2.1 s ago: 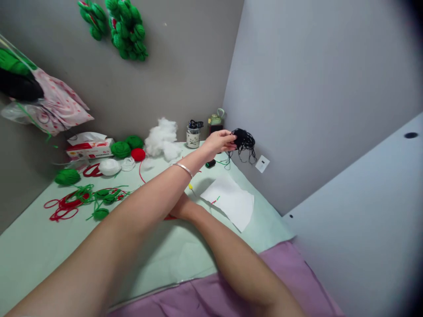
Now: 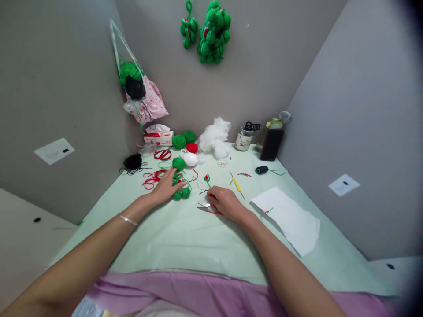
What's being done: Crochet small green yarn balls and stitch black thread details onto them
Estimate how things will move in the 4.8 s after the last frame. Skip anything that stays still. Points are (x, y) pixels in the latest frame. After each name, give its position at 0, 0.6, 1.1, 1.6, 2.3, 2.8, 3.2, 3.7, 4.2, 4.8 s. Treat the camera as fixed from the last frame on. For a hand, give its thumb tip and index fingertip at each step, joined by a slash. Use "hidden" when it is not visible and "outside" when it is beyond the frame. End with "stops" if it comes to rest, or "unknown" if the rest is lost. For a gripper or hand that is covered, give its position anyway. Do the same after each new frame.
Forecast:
small black oblong object: (262, 170) (262, 170) (260, 159) (259, 148) (244, 114) (253, 112) (252, 122) (253, 127) hidden hidden
left hand: (185, 182)/(179, 170) (208, 185)/(207, 197) (200, 186)/(199, 193) (200, 185)/(199, 193) (201, 181)/(198, 196) (201, 184)/(199, 198) stops
right hand: (211, 197)/(208, 201) (205, 190)/(201, 193) (243, 169)/(235, 168) (255, 144)/(253, 145) (242, 112)/(246, 112) (251, 110)/(256, 109) (248, 121)/(253, 120) (253, 120)/(256, 118) (252, 116)/(255, 113) (247, 122)/(251, 120)

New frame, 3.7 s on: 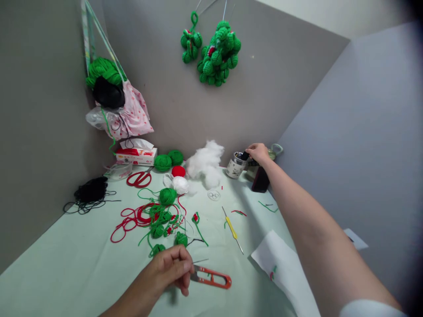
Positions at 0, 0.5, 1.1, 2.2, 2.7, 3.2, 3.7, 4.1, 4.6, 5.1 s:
black hair claw clip: (247, 156) (247, 156) (247, 156) (247, 156) (247, 156) (247, 156) (236, 183) (251, 150) (242, 154) (242, 154)
left hand: (196, 255)/(189, 272) (197, 257)/(188, 272) (198, 260)/(191, 275) (189, 254)/(182, 257) (192, 258)/(186, 261) (182, 243)/(184, 255) (187, 248)/(183, 259) (191, 251)/(185, 261) (191, 255)/(186, 265) (198, 271)/(194, 280)

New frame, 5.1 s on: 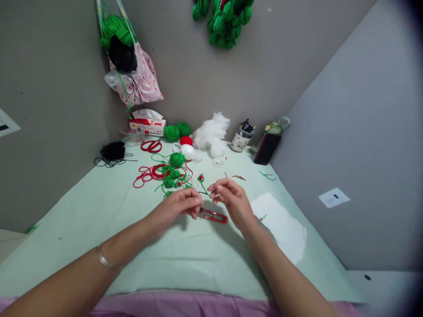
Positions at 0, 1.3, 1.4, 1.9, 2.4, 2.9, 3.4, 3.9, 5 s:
green crocheted ball: hidden (190, 206) (190, 206) (194, 205) (218, 186) (213, 189) hidden hidden hidden
left hand: (202, 198)/(198, 205) (201, 213)/(207, 196) (199, 212)/(206, 189) (203, 211)/(206, 187) (207, 209)/(206, 220) (183, 172)/(185, 180) (200, 194)/(203, 202) (206, 203)/(205, 211) (198, 208)/(210, 194)
right hand: (215, 187)/(214, 190) (201, 214)/(200, 213) (201, 217)/(200, 216) (202, 215)/(204, 216) (221, 190)/(220, 189) (217, 191)/(214, 192) (214, 197)/(212, 198) (208, 202)/(208, 203) (206, 202)/(203, 210)

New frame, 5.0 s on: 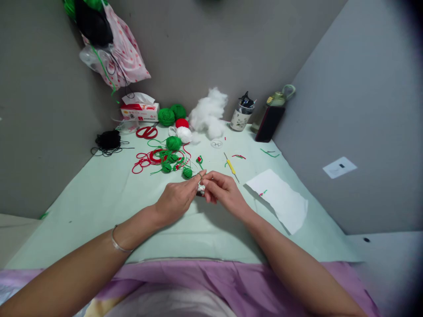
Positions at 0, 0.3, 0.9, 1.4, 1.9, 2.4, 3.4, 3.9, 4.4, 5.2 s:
green crocheted ball: hidden hidden hidden hidden hidden hidden (180, 197) (180, 197) (194, 187) (199, 194)
thin sewing needle: hidden hidden hidden hidden hidden hidden (197, 178) (198, 177) (199, 175) (214, 164)
left hand: (196, 187)/(207, 172) (196, 187)/(205, 173) (197, 187)/(205, 172) (193, 185)/(206, 172) (192, 186)/(204, 176) (192, 186)/(204, 177) (196, 181)/(194, 181) (193, 180)/(190, 184) (191, 177)/(187, 179) (200, 187)/(205, 184)
right hand: (202, 180)/(200, 188) (202, 180)/(202, 188) (201, 180)/(202, 189) (200, 178)/(202, 186) (200, 179)/(204, 188) (201, 179)/(204, 187) (199, 184)/(197, 189) (204, 183)/(201, 188) (207, 178)/(204, 180) (211, 171)/(213, 177)

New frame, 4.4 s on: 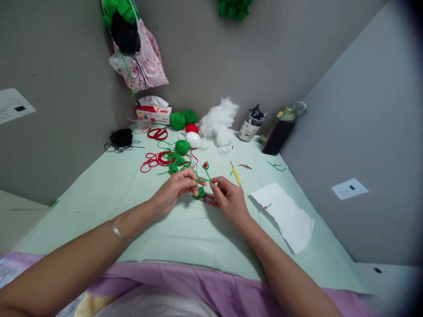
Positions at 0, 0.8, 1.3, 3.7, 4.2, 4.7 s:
green crocheted ball: (200, 192) (204, 199) (220, 193) hidden hidden (291, 165)
green crocheted ball with red detail: (173, 169) (173, 169) (166, 161) (201, 190) (204, 191) (193, 198)
loose red yarn tangle: (157, 160) (157, 160) hidden (180, 166) (187, 171) (176, 163)
thin sewing needle: (206, 180) (221, 171) (232, 165) hidden hidden hidden
left hand: (199, 181)/(194, 183) (206, 192)/(210, 190) (170, 164)/(176, 156) (197, 190)/(201, 182) (197, 192)/(199, 187) (172, 155)/(171, 154)
right hand: (213, 185)/(209, 186) (219, 178)/(220, 184) (231, 169)/(231, 175) unknown

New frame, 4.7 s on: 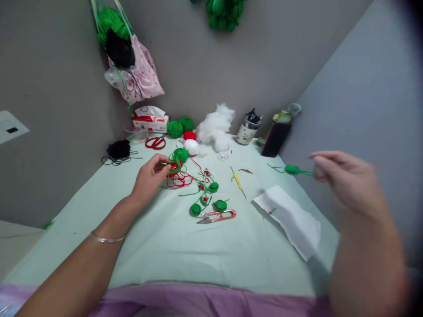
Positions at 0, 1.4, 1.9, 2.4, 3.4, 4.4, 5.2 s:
yellow crochet hook: (238, 181) (242, 176) (194, 211) (236, 168) (213, 192) (234, 171) (226, 149)
green crocheted ball: (292, 169) (276, 181) stops
green crocheted ball: (220, 205) (220, 205) (213, 187) (222, 187) (243, 188) stops
green crocheted ball with red detail: (196, 210) (202, 202) (201, 188) (201, 178) stops
tiny green crocheted ball: (213, 187) (213, 187) (226, 174) (238, 162) (233, 154) stops
loose red yarn tangle: (176, 173) (171, 179) (180, 180) (175, 181) (158, 184) stops
left hand: (171, 166)/(170, 164) (199, 204)/(208, 197) (178, 180)/(179, 179) (173, 162)/(179, 164) (183, 167)/(180, 170) (202, 187)/(199, 201) (207, 196)/(203, 208)
right hand: (309, 157)/(302, 159) (246, 180)/(239, 178) (198, 205)/(193, 203) (235, 174)/(226, 172) (192, 198)/(196, 202) (216, 177)/(217, 183) (222, 154)/(225, 151)

